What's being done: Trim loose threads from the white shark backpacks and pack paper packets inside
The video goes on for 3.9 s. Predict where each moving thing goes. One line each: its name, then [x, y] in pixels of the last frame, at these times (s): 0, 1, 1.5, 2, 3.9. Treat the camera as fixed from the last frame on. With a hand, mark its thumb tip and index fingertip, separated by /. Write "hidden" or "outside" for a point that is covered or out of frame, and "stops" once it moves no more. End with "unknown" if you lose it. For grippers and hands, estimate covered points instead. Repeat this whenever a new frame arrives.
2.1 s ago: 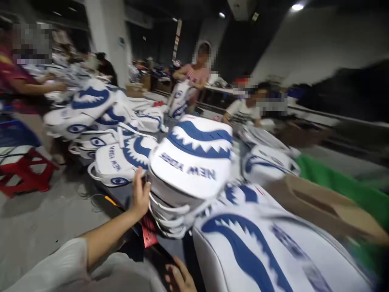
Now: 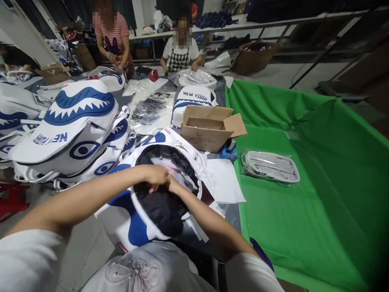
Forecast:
white shark backpack: [149, 199] [166, 181] [155, 193] stops
left hand: [166, 183]/[161, 185] [171, 181]/[183, 178] [166, 189]/[175, 177] [173, 184]/[180, 183] [175, 166]/[176, 157]
right hand: [162, 176]/[159, 178] [191, 173]/[184, 171] [192, 168]/[185, 163] [194, 174]/[193, 176] [181, 179]/[175, 177]

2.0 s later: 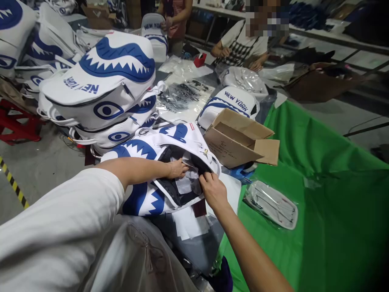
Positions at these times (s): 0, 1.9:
left hand: [176, 178]/[183, 180] [191, 164]/[194, 156]
right hand: [203, 179]/[200, 180] [188, 178]/[183, 174]

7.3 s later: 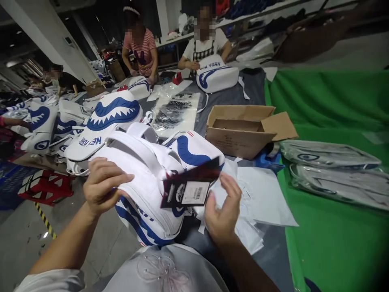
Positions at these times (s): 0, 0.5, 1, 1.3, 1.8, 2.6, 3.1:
white shark backpack: [140, 187] [134, 204] [107, 219] [102, 216] [99, 206] [105, 217] [125, 222]
left hand: [129, 189]/[133, 176] [116, 236]/[130, 208] [87, 182]/[95, 167] [79, 187]/[82, 166] [84, 183]/[92, 166] [86, 177]/[94, 164] [121, 188]/[121, 178]
right hand: [214, 192]/[218, 177] [162, 178]/[151, 169] [101, 175]/[98, 173] [87, 177]/[83, 179] [91, 176]/[96, 175] [150, 204]/[153, 216] [161, 197]/[165, 191]

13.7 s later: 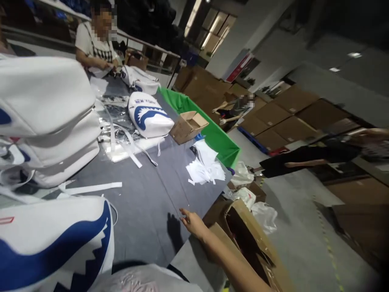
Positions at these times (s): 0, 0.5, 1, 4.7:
pile of white paper sheets: [205, 165] [205, 165] [205, 165] [198, 126]
right hand: [183, 219]/[180, 213] [148, 266]/[142, 256] [209, 214]/[204, 206] [225, 131]/[220, 129]

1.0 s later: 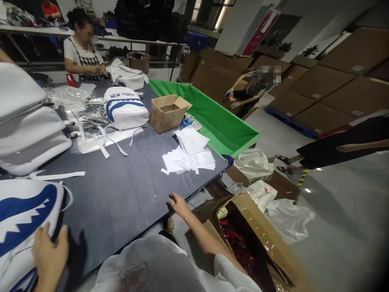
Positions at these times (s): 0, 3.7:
pile of white paper sheets: [188, 152] [173, 110]
left hand: [69, 225]/[53, 216] [176, 104]/[171, 110]
right hand: [171, 200]/[170, 192] [197, 111]/[193, 109]

